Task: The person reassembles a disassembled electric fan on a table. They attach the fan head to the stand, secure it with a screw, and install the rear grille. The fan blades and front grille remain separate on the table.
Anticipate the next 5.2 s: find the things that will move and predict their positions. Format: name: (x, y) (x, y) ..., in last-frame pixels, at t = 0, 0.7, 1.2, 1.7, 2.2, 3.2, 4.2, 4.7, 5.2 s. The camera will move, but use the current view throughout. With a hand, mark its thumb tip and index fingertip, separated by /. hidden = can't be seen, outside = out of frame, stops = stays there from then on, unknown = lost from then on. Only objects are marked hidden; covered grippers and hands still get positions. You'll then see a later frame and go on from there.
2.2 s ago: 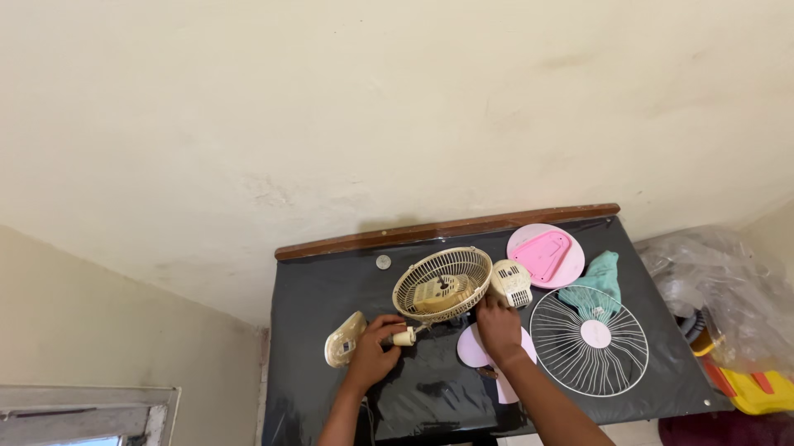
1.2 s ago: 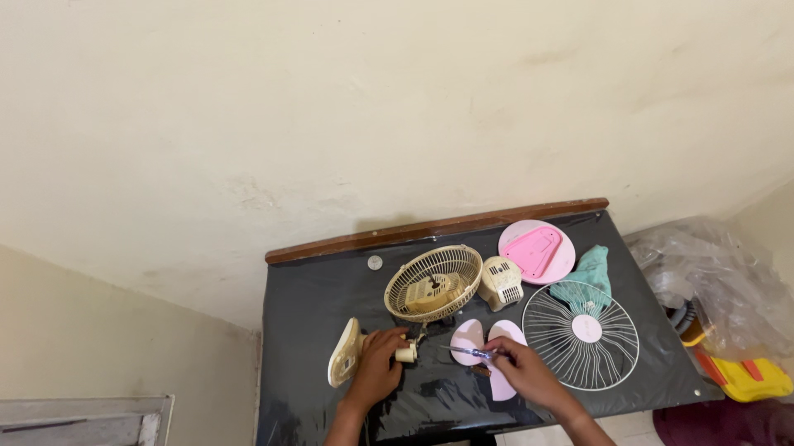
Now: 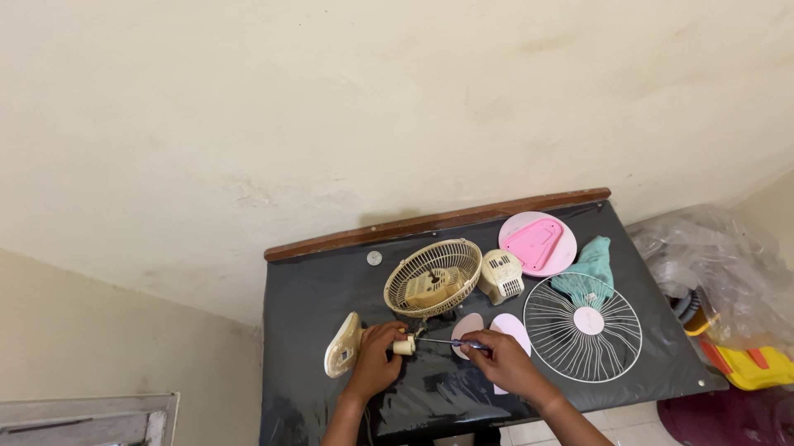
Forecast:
left hand: (397, 352)/(404, 340) (395, 353)/(402, 340) (395, 353)/(402, 340) (394, 352)/(402, 339) (404, 354)/(410, 325) (400, 355)/(409, 327) (402, 357)/(407, 334) stops

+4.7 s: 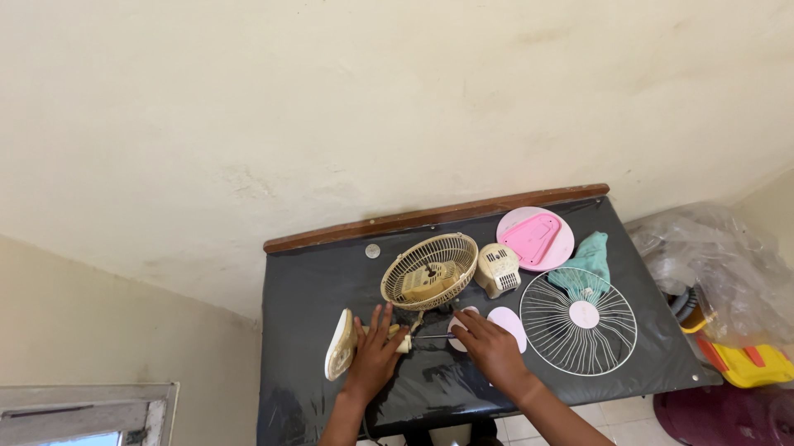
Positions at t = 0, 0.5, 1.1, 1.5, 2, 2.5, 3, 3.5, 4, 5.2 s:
blue-handled screwdriver: (450, 336) (449, 338) (447, 340) (448, 342) (442, 346) (442, 345) (433, 341) (415, 333) (414, 329) (419, 327)
right hand: (470, 341)/(457, 329) (456, 346)/(456, 335) (453, 346)/(452, 335) (450, 351)/(449, 336) (450, 353)/(448, 343) (450, 351)/(449, 342) (423, 343)/(427, 345) (409, 334)/(409, 339) (410, 339)/(411, 336) (410, 341)/(411, 333)

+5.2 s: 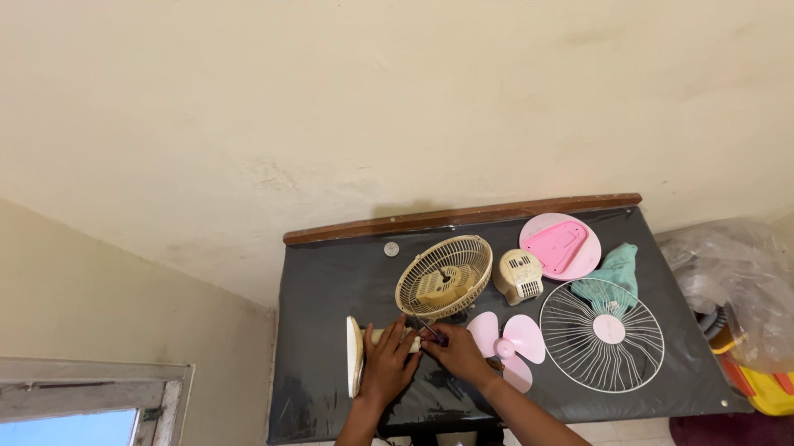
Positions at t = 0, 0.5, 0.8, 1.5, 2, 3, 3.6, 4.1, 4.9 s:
cream fan stand with base: (367, 343) (367, 343) (368, 343) (365, 340) (368, 342) (374, 352) (383, 354) stops
blue-handled screwdriver: (433, 331) (434, 331) (435, 332) (437, 335) (441, 339) (506, 340) (522, 345) hidden hidden
left hand: (417, 356)/(414, 332) (416, 357)/(414, 331) (416, 357)/(415, 333) (412, 352)/(421, 338) (420, 348)/(421, 335) (437, 352)/(438, 344) (465, 364)/(468, 352) (484, 368)/(474, 335) (491, 361)/(472, 324)
right hand: (423, 344)/(424, 336) (422, 341)/(424, 334) (424, 342)/(424, 335) (438, 349)/(438, 340) (439, 352)/(442, 345) (509, 358)/(508, 336) (524, 360)/(523, 338) (521, 363)/(520, 333) (499, 359)/(496, 321)

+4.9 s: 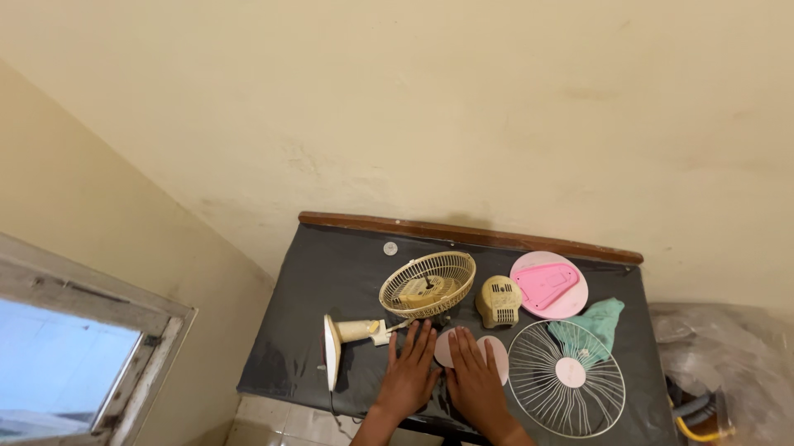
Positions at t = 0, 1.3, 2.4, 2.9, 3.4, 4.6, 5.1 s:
cream fan stand with base: (350, 334) (342, 312) (351, 310) (348, 309) (349, 318) stops
cream fan head with rear grille: (427, 286) (434, 286) (426, 277) (421, 268) stops
left hand: (440, 370)/(432, 331) (346, 320)/(358, 303) (349, 322)/(366, 299) (355, 326)/(365, 303) (360, 360)/(368, 338) (380, 339)/(383, 306) (381, 334)/(381, 299)
right hand: (448, 370)/(454, 334) (434, 318)/(436, 304) (438, 323)/(428, 304) (417, 336)/(423, 309) (402, 384)/(410, 364) (422, 367)/(430, 342) (430, 357)/(440, 341)

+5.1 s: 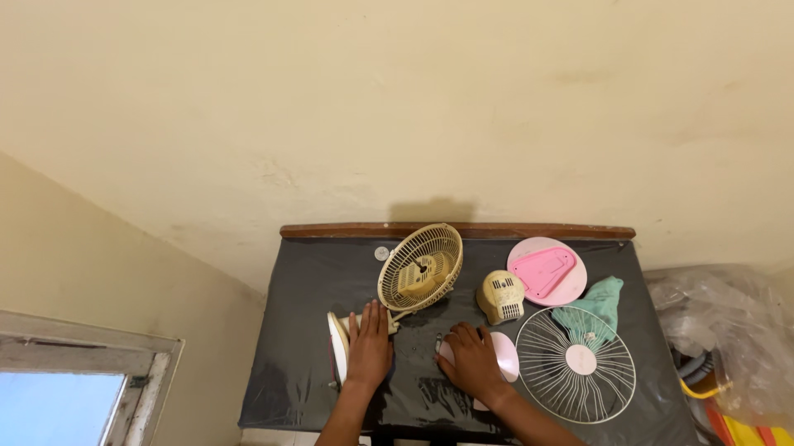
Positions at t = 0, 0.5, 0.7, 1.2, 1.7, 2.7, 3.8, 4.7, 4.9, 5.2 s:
small metal screw: (439, 341) (426, 343) (419, 345) (418, 344) (418, 348) (412, 345) (408, 342) (410, 337) (410, 339) (414, 323)
left hand: (385, 341)/(381, 306) (380, 337)/(381, 308) (382, 337)/(382, 311) (384, 343)/(395, 319) (391, 345)/(402, 326) stops
right hand: (439, 358)/(447, 340) (423, 350)/(427, 338) (418, 354)/(417, 341) (422, 350)/(419, 336) (423, 352)/(419, 339) (417, 350)/(411, 338) (417, 347)/(412, 336) (412, 356)/(410, 348) (414, 344)/(412, 336) (417, 327)/(415, 318)

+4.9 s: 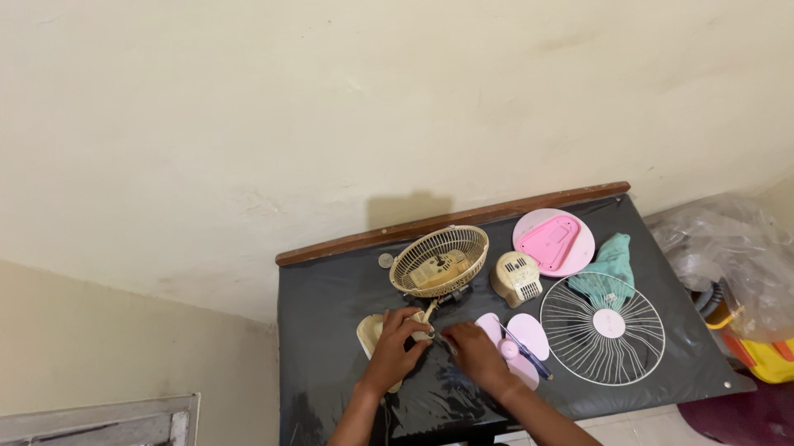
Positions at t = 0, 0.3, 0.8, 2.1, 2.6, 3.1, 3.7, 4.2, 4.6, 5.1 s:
small metal screw: (440, 337) (442, 321) (433, 328) stops
right hand: (446, 341)/(443, 334) (447, 324)/(443, 315) (439, 331)/(434, 323) (429, 325)/(433, 322) (435, 330)/(433, 321) (430, 328)/(433, 322) stops

